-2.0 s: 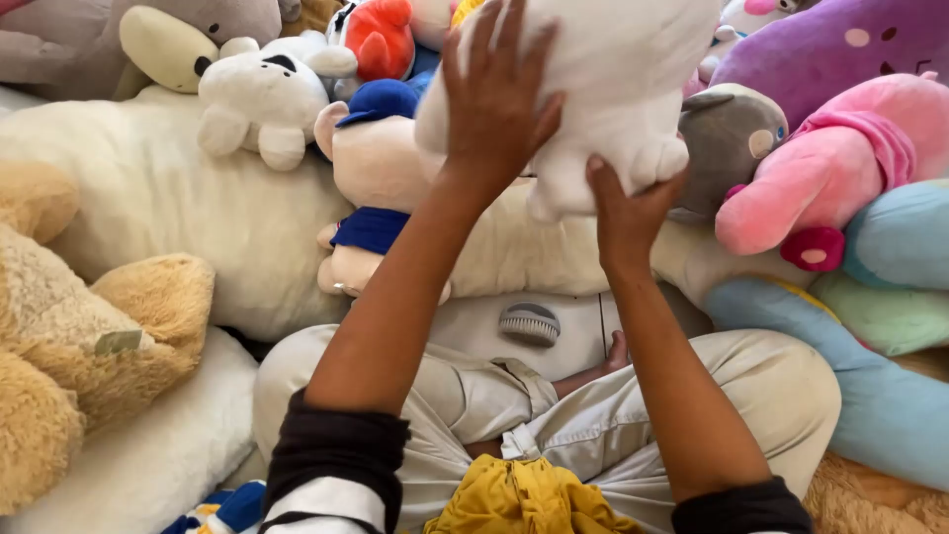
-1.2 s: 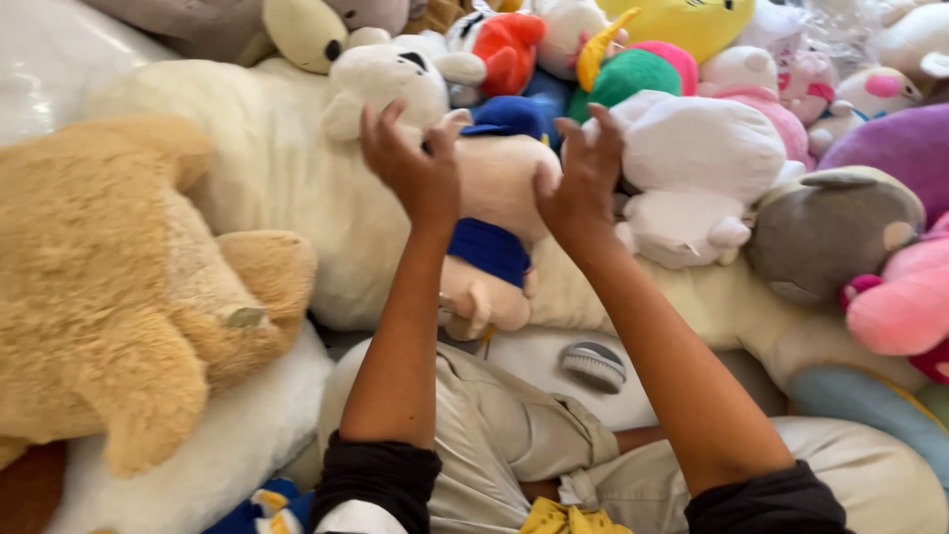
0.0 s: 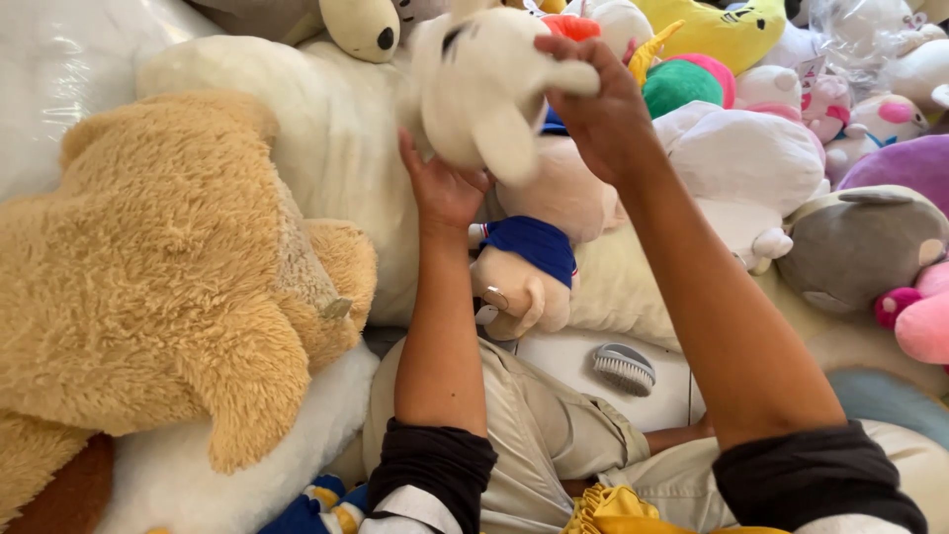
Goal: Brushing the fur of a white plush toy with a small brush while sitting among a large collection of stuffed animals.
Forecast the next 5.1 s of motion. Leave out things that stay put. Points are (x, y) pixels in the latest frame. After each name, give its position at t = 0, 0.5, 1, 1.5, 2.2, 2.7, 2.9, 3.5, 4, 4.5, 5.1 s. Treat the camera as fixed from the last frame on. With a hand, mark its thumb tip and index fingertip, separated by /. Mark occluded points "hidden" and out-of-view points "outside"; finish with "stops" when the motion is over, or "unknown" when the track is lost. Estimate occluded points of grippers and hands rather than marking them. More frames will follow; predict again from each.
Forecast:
small white bear plush with black nose: (477, 89) (591, 168) (669, 300) (662, 279) (582, 262) (608, 318) (603, 315) (605, 328) (586, 390) (621, 397) (603, 351)
small grey brush with loop handle: (623, 368) (623, 368) hidden hidden (609, 351) (627, 369) (637, 379) (704, 367) (686, 360) (707, 360) (691, 450)
left hand: (404, 132)/(456, 104) (598, 181)/(609, 174) (624, 277)/(637, 288) (705, 446)/(664, 300) (565, 269)/(584, 254) (667, 372)/(611, 334) (667, 345)/(612, 326) (631, 331)/(619, 335) (620, 357)/(612, 364) (677, 485)/(651, 392) (603, 384)/(593, 352)
right hand: (546, 91)/(558, 61) (709, 351)/(738, 300) (716, 404)/(752, 353) (729, 353)/(734, 320) (596, 379)/(598, 358) (600, 392)/(614, 366) (599, 393)/(615, 365) (667, 380)/(680, 353) (641, 376)/(674, 344) (676, 367)/(703, 334) (642, 440)/(631, 417)

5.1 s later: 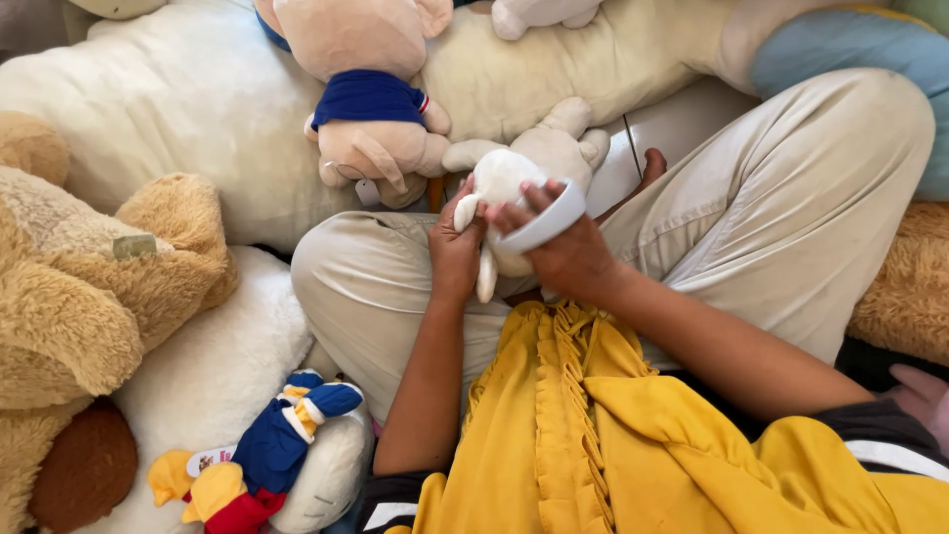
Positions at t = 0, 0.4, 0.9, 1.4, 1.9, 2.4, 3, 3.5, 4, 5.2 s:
small white bear plush with black nose: (526, 171) (529, 171) (523, 160) (518, 204) (520, 161) (522, 163) (516, 181) (519, 184) (525, 192) (529, 184)
small grey brush with loop handle: (541, 217) (525, 220) (541, 185) (541, 160) (522, 197) (526, 213) (560, 183) (566, 173) (576, 156) (584, 166)
left hand: (487, 201)/(471, 176) (491, 208)/(480, 182) (501, 217)/(496, 184) (507, 215)/(499, 191) (486, 201)/(479, 176) (473, 187)/(466, 170) (475, 187)/(467, 170) (477, 189)/(474, 198) (478, 197)/(496, 201) (511, 223)/(484, 189)
right hand: (512, 231)/(490, 215) (493, 242)/(473, 222) (519, 202)/(498, 186) (528, 174)/(503, 150) (500, 205)/(474, 182) (506, 221)/(481, 191) (541, 184)/(528, 175) (545, 177)/(536, 159) (557, 164)/(551, 153) (577, 194)/(572, 155)

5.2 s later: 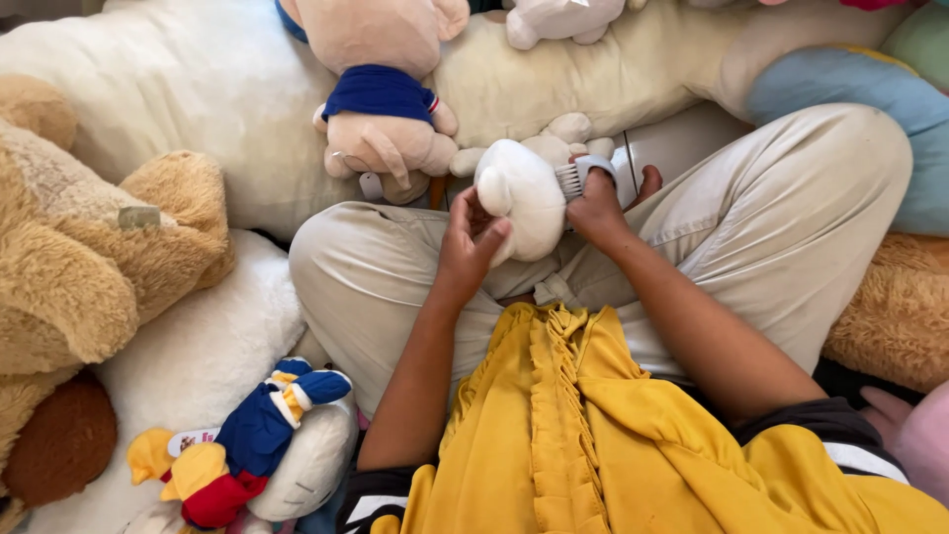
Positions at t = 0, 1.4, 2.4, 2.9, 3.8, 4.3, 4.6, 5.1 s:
small white bear plush with black nose: (531, 185) (508, 171) (512, 168) (509, 171) (522, 177) (512, 177) (483, 193) (500, 206)
small grey brush with loop handle: (584, 174) (546, 211) (528, 241) (566, 192) (591, 158) (605, 146) (597, 141) (605, 152)
left hand: (512, 221)/(487, 188) (447, 195)/(448, 198) (444, 193)/(447, 196) (439, 192)/(441, 198) (510, 200)/(459, 156) (493, 208)/(488, 174) (467, 229)/(461, 199) (486, 254)/(474, 268)
right hand: (576, 200)/(574, 163) (525, 203)/(524, 196) (500, 234)/(501, 228) (560, 193)/(554, 171) (570, 181)/(580, 168) (593, 166)/(598, 139) (595, 176)/(585, 117) (581, 184)/(593, 160)

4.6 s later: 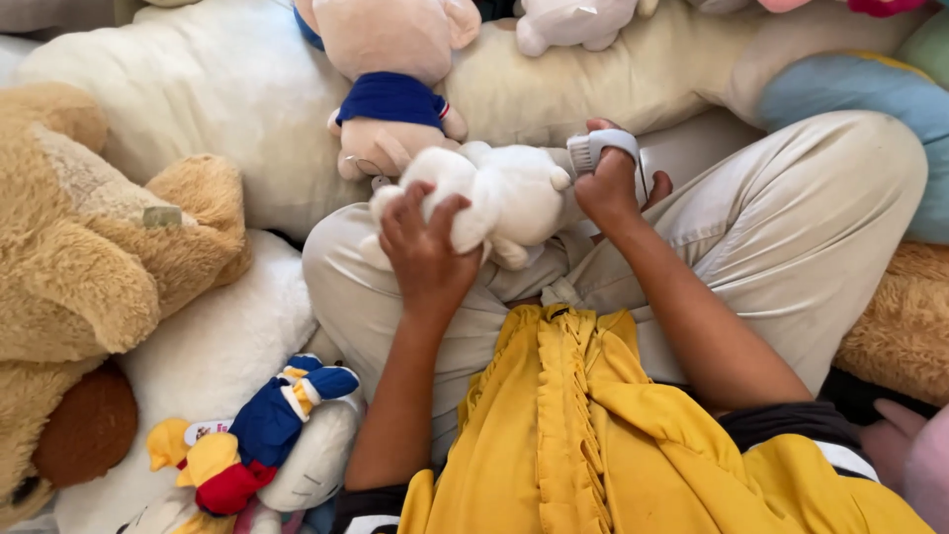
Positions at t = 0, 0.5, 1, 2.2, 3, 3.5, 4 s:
small white bear plush with black nose: (486, 200) (504, 213) (510, 220) (510, 227) (521, 231) (533, 195) (530, 152)
small grey brush with loop handle: (601, 150) (611, 160) (601, 158) (556, 172) (596, 175) (630, 136) (557, 163)
left hand: (470, 235)/(464, 206) (489, 260)/(477, 274) (499, 271)/(489, 287) (505, 274)/(497, 293) (502, 143)/(476, 162) (481, 120)/(482, 116) (478, 169)/(484, 159)
right hand: (598, 185)/(588, 126) (587, 191)/(599, 168) (587, 194)/(589, 164) (546, 190)/(530, 163) (581, 200)/(587, 193) (613, 157)/(613, 120) (541, 168)/(541, 125)

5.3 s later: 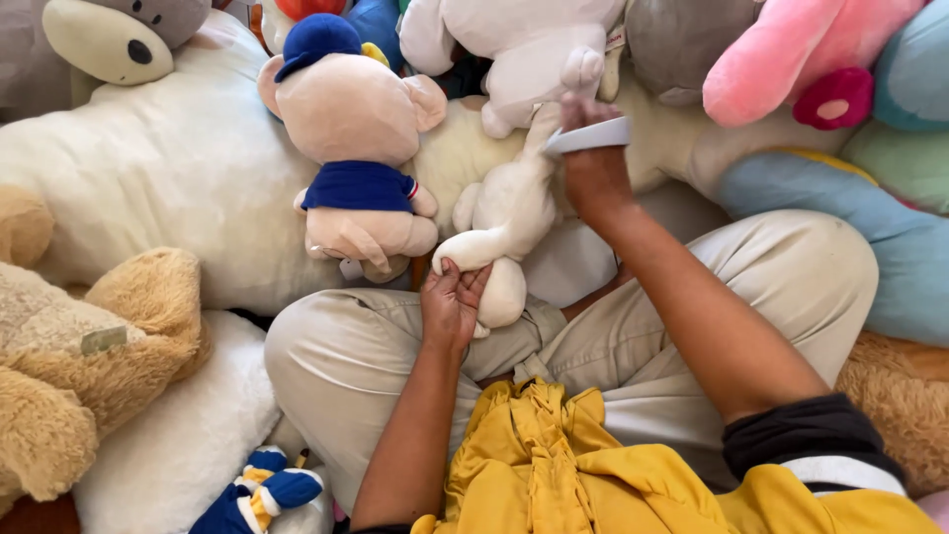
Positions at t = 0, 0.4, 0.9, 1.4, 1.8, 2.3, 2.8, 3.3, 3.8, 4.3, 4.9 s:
small white bear plush with black nose: (507, 223) (497, 222) (502, 228) (517, 226) (497, 227) (516, 203) (503, 228) (491, 234) (487, 245) (484, 246) (494, 243)
small grey brush with loop handle: (587, 138) (549, 169) (570, 146) (593, 152) (533, 186) (503, 235) (516, 227) (526, 206) (532, 189) (531, 193) (497, 238)
left hand: (445, 257)/(454, 246) (442, 255)/(451, 246) (441, 258)/(455, 254) (444, 237)/(463, 222) (508, 209)/(446, 154) (443, 197)/(458, 198) (438, 200)/(457, 200) (428, 203)/(451, 207) (440, 224)/(435, 172) (427, 217)/(451, 222) (441, 224)/(460, 227)
right hand: (565, 135)/(570, 93) (523, 165)/(520, 147) (561, 144)/(549, 119) (567, 180)/(589, 107) (516, 201)/(511, 151) (477, 234)/(455, 210) (493, 220)/(477, 196) (511, 202)/(502, 167) (515, 194)/(492, 173) (528, 202)/(512, 153) (466, 246)/(450, 213)

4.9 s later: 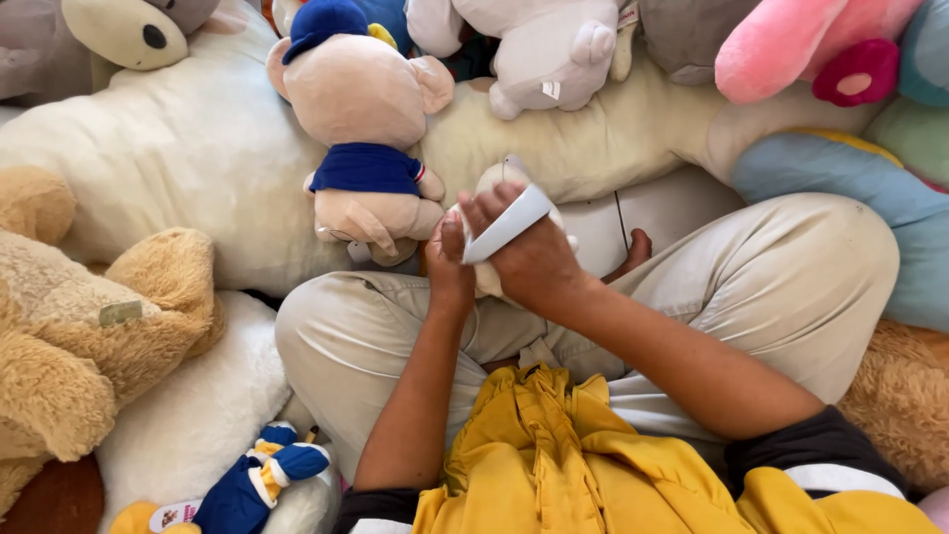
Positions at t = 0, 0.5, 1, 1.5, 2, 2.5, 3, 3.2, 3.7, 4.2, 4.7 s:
small white bear plush with black nose: (504, 230) (516, 222) (512, 228) (506, 242) (507, 244) (512, 241) (514, 237) (511, 236) (511, 242) (518, 253) (533, 239)
small grey brush with loop handle: (506, 224) (505, 229) (515, 225) (525, 205) (537, 186) (549, 173) (572, 158) (552, 187) (531, 199) (520, 201) (578, 157)
left hand: (451, 211)/(471, 214) (455, 210)/(478, 211) (463, 211)/(477, 225) (464, 209)/(478, 224) (468, 215)/(478, 231) (469, 214)/(481, 231) (467, 217)/(477, 233) (471, 215)/(482, 233) (477, 215)/(492, 220) (494, 228)/(498, 219) (481, 219)/(496, 210)
right hand: (474, 232)/(458, 199) (475, 234)/(459, 206) (485, 228)/(462, 200) (496, 209)/(479, 179) (515, 189)/(497, 161) (531, 177)/(513, 149) (550, 172)/(540, 133) (543, 193)/(533, 154) (516, 216)/(505, 197) (503, 214)/(476, 178) (575, 175)/(569, 161)

